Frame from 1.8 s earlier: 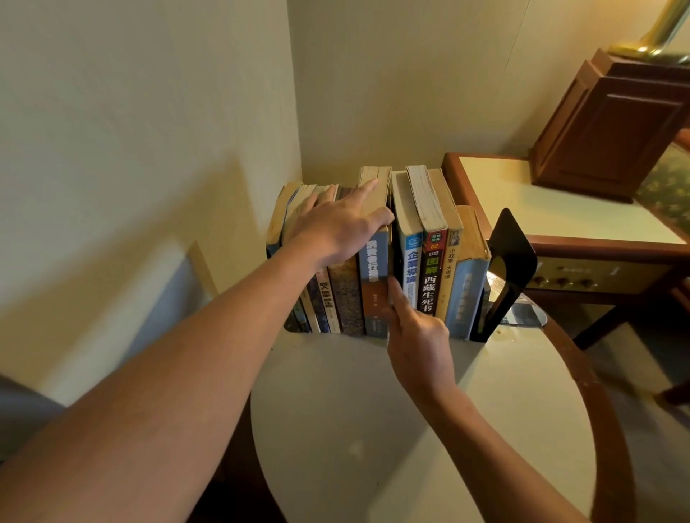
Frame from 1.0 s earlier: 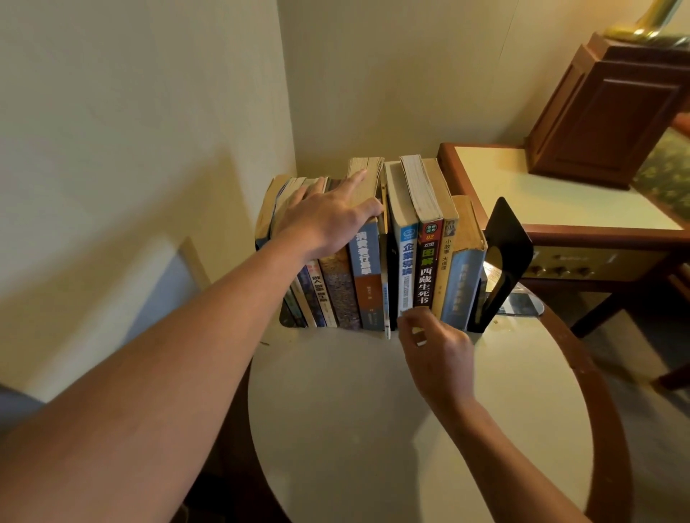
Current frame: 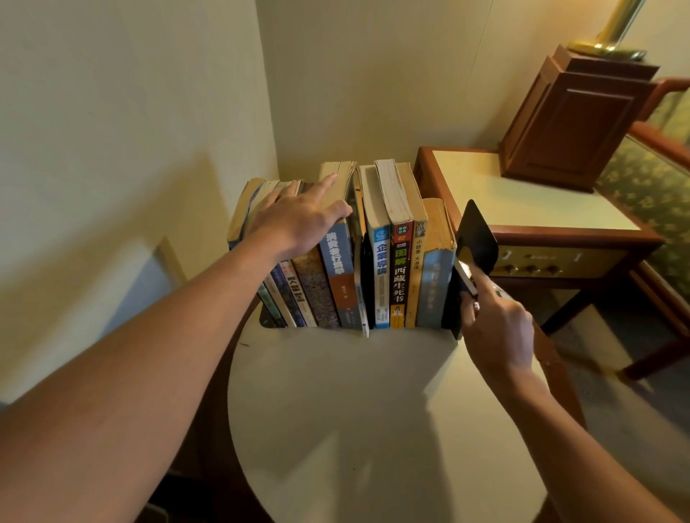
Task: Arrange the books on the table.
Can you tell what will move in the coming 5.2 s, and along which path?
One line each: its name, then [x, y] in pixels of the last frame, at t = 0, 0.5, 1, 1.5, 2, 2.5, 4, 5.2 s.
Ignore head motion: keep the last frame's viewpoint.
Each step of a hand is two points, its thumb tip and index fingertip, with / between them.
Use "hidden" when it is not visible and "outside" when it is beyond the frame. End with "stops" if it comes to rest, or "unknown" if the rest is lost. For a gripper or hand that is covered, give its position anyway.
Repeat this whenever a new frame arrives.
small dark-green book: [461, 293] [454, 320] [401, 288] [382, 282] [379, 268] [367, 260] [371, 295] [374, 296]
left hand: [348, 202]/[335, 170] [346, 202]/[335, 172] [347, 201]/[335, 173] [347, 203]/[340, 186] [341, 208]/[340, 196] [347, 201]/[335, 171] [357, 204]/[344, 172] [362, 308]/[318, 275]
right hand: [468, 293]/[475, 265] [462, 334]/[465, 286] [416, 332]/[426, 285] [398, 320]/[407, 283] [395, 307]/[409, 270] [370, 290]/[378, 251] [390, 304]/[371, 262] [402, 260]/[398, 214]

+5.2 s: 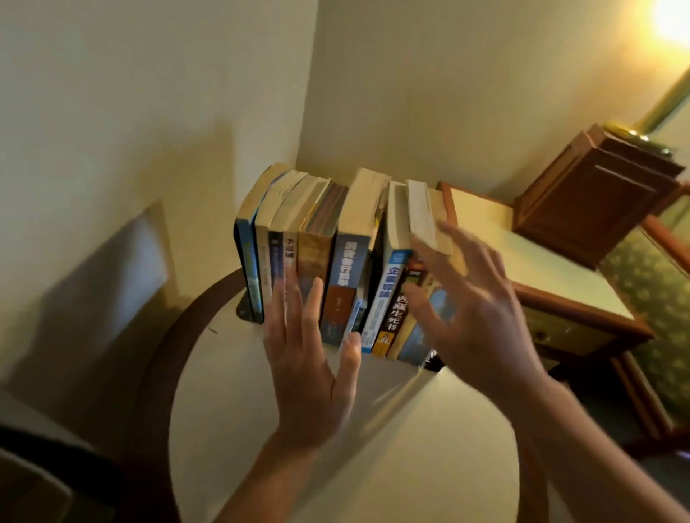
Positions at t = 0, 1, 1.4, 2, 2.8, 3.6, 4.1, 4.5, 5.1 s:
left hand: [350, 326]/[312, 278] [338, 275]/[282, 265] [348, 275]/[291, 262] [318, 254]/[263, 233] [312, 254]/[244, 248] [319, 257]/[246, 249] [320, 176]/[306, 137] [454, 207]/[446, 188] [450, 202]/[452, 187]
right hand: [408, 286]/[415, 236] [337, 187]/[340, 163] [337, 188]/[340, 163] [316, 196]/[317, 169] [254, 194]/[269, 160] [255, 192]/[268, 160] [382, 298]/[408, 237] [367, 326]/[428, 297] [380, 306]/[429, 314]

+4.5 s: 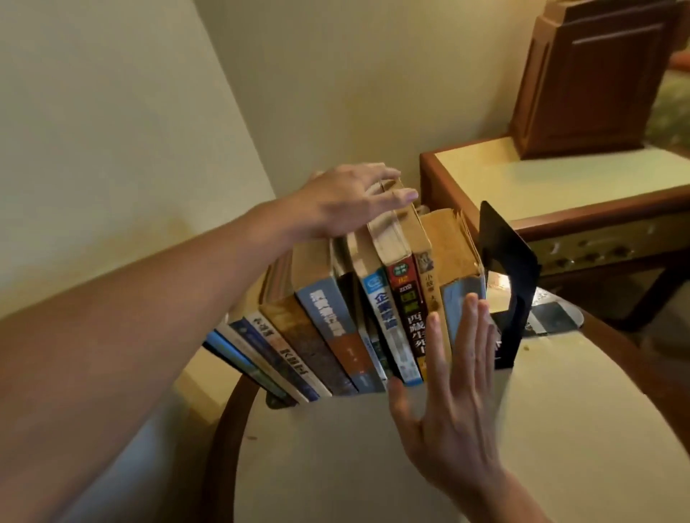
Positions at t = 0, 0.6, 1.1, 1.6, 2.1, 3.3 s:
left hand: [417, 188]/[404, 169] [413, 183]/[412, 163] [415, 187]/[406, 169] [410, 209]/[418, 208] [425, 198]/[403, 174] [279, 276]/[271, 235]
right hand: [390, 369]/[440, 304] [397, 335]/[457, 318] [411, 340]/[482, 326] [429, 317]/[490, 295] [420, 326]/[483, 303] [409, 316]/[387, 218]

